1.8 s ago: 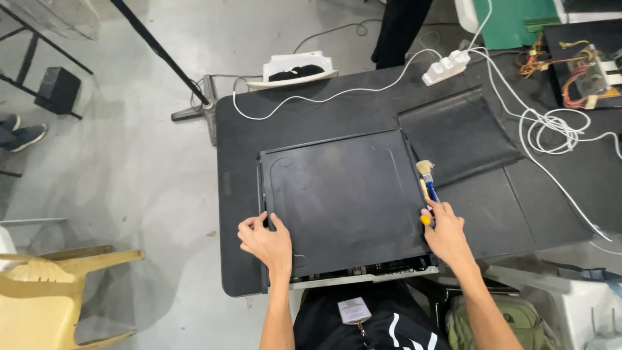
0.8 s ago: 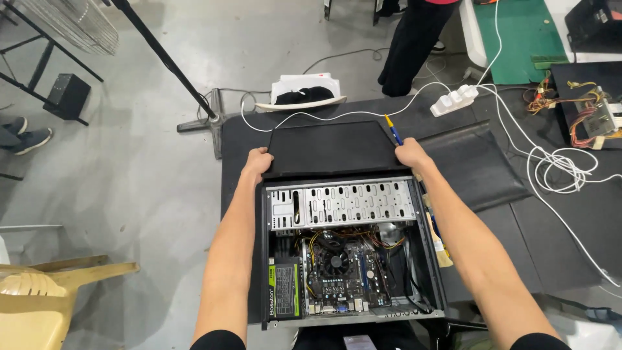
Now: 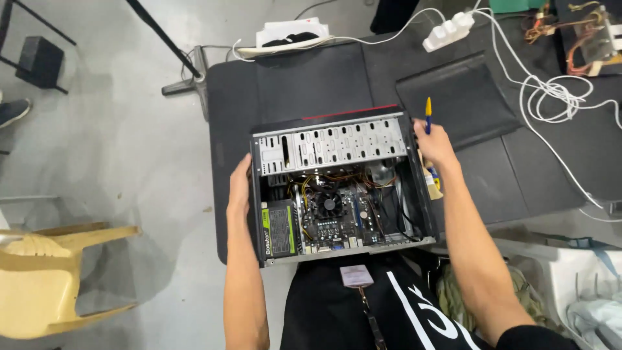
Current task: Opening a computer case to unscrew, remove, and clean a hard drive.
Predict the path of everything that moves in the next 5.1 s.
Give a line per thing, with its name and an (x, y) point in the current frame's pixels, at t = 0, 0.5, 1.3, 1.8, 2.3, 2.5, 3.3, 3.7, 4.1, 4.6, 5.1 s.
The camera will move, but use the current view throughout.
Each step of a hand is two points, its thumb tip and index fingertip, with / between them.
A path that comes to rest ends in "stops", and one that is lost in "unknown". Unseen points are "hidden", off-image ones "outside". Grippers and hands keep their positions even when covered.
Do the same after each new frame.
blue brush with yellow handle tip: (429, 124) (457, 158) (449, 180) stops
left hand: (252, 153)/(253, 151) (256, 175)/(247, 175) (398, 176)/(395, 180) (403, 177)/(398, 180) (409, 179)/(399, 181) (405, 177)/(394, 179) (395, 165)/(395, 170) (403, 165)/(391, 171) (404, 245)/(400, 226) (402, 245)/(398, 243) (334, 248)/(323, 244)
right hand: (415, 121)/(412, 125) (447, 157)/(448, 161) (372, 135)/(381, 112) (358, 140)/(378, 113) (357, 138)/(375, 110) (357, 140)/(374, 111) (400, 142)/(402, 116) (439, 150)/(443, 141) (457, 189)/(456, 187) (420, 185)/(424, 184) (422, 179)/(422, 182)

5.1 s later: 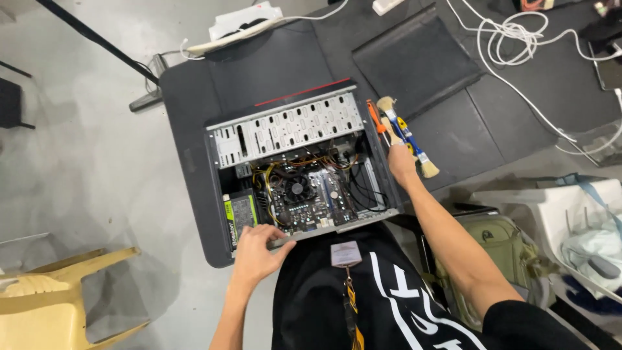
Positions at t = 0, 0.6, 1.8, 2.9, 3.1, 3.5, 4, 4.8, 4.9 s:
screwdriver with orange and black handle: hidden (429, 99) (359, 86) (348, 83) (349, 88) (359, 85) (358, 92) stops
left hand: (294, 243)/(283, 241) (308, 188)/(304, 191) (344, 123)/(350, 115) (357, 116)/(353, 111) (358, 116)/(355, 110) (361, 112)/(362, 104) (365, 117)/(360, 108) (364, 118)/(354, 111) (364, 114)/(361, 101)
right hand: (391, 153)/(392, 156) (413, 123)/(418, 125) (352, 98)/(348, 101) (331, 57)/(371, 58) (348, 72)/(364, 66) (378, 69)/(359, 62) (376, 83)/(382, 92) (357, 76)/(363, 72) (369, 79)/(365, 84)

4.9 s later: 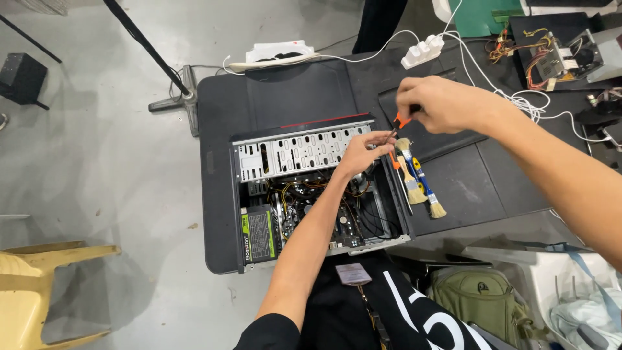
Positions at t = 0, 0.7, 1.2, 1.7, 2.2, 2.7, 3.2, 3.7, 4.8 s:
screwdriver with orange and black handle: (399, 122) (397, 119) (399, 124) (399, 123) (408, 124) (432, 109) (492, 175) (464, 202) (453, 193)
left hand: (396, 146)/(395, 134) (394, 147)/(385, 142) (400, 149)/(390, 140) (402, 146)/(390, 139) (378, 154)/(377, 153) (380, 152)/(377, 156) (375, 151)/(371, 161) (285, 111)/(286, 114) (304, 128)/(307, 125)
right hand: (415, 114)/(410, 117) (395, 131)/(387, 93) (397, 115)/(401, 92) (395, 116)/(403, 107) (423, 125)/(417, 122) (457, 108)/(443, 106) (506, 187)/(513, 181) (462, 220)/(473, 216) (450, 200)/(457, 197)

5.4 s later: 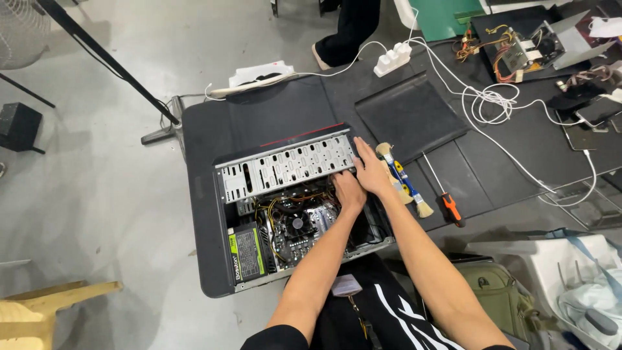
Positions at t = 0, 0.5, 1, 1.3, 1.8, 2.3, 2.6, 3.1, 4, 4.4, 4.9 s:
blue brush with yellow handle tip: (411, 189) (411, 189) (411, 189) (411, 189) (411, 189) (410, 189) (418, 188) (430, 158) (371, 195) (388, 147) (330, 241)
black hard drive with teal circuit board: hidden hidden (354, 181) (351, 187) (326, 197) (291, 149) (288, 155) (355, 185) (350, 192) (321, 125) (287, 138)
left hand: (356, 178)/(348, 176) (359, 177)/(351, 182) (362, 187)/(350, 179) (362, 201)/(354, 200) (322, 212)/(318, 212) (295, 167)/(289, 167) (304, 170)/(294, 155) (359, 201)/(359, 175) (321, 178)/(355, 174) (280, 108)/(311, 66) (233, 159)/(257, 84)
right hand: (356, 157)/(353, 135) (356, 158)/(354, 136) (355, 158)/(353, 138) (355, 157)/(354, 136) (398, 191)/(399, 185) (421, 204)/(425, 198) (416, 214)/(420, 208) (397, 167)/(401, 167) (333, 183)/(339, 188) (344, 119)/(356, 131) (305, 197)/(311, 198)

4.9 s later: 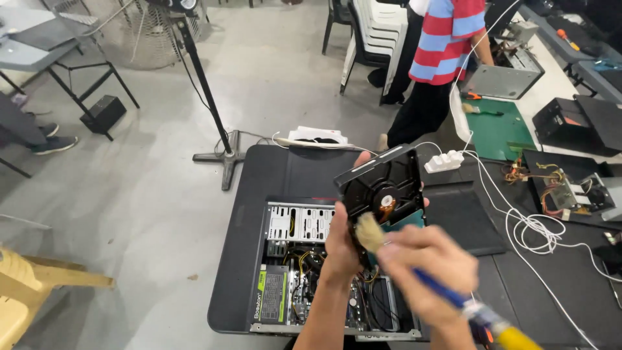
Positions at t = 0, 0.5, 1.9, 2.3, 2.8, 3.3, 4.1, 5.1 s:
blue brush with yellow handle tip: (445, 292) (479, 292) (475, 265) (523, 253) (519, 247) (518, 252) (468, 297) (476, 266)
black hard drive with teal circuit board: (384, 202) (383, 213) (403, 220) (405, 229) (400, 227) (407, 221) (393, 209) (382, 215)
left hand: (341, 204)/(368, 155) (347, 226)/(374, 168) (367, 216)/(403, 184) (374, 209)/(408, 172) (374, 207)/(399, 165) (387, 200)/(404, 162) (352, 203)/(388, 165) (338, 209)/(372, 164)
right hand: (382, 255)/(387, 257) (405, 241)/(406, 242) (389, 231)/(397, 235) (450, 203)/(457, 219) (435, 204)/(441, 216) (446, 209)/(452, 217) (381, 270)/(385, 271) (393, 243)/(400, 253)

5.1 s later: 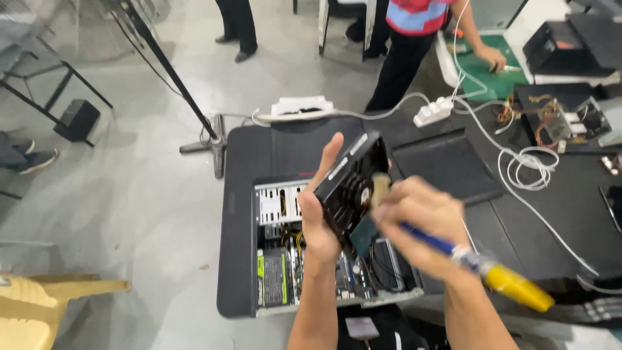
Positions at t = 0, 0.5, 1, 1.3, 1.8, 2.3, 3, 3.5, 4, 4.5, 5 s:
blue brush with yellow handle tip: (449, 249) (476, 244) (487, 230) (500, 220) (466, 183) (405, 191) (361, 162) (350, 161) (341, 173) (344, 182) (353, 177)
black hard drive with teal circuit board: (356, 192) (385, 206) (378, 203) (376, 208) (352, 183) (351, 191) (349, 190) (352, 195) (353, 197) (356, 196) (352, 191)
left hand: (304, 195)/(341, 137) (341, 186)/(389, 142) (332, 186)/(374, 137) (332, 187)/(368, 141) (307, 151)/(341, 134) (344, 170)/(343, 182) (356, 206)/(324, 167) (360, 226)/(331, 173) (360, 221)/(332, 169) stops
right hand: (374, 218)/(383, 228) (400, 184)/(411, 193) (402, 187)/(409, 191) (423, 169)/(428, 188) (426, 170)/(433, 177) (390, 192)/(393, 186) (363, 168)/(355, 165) (342, 161)/(342, 166) (335, 181)/(336, 190) (337, 195)/(338, 202) (344, 179)/(348, 186)

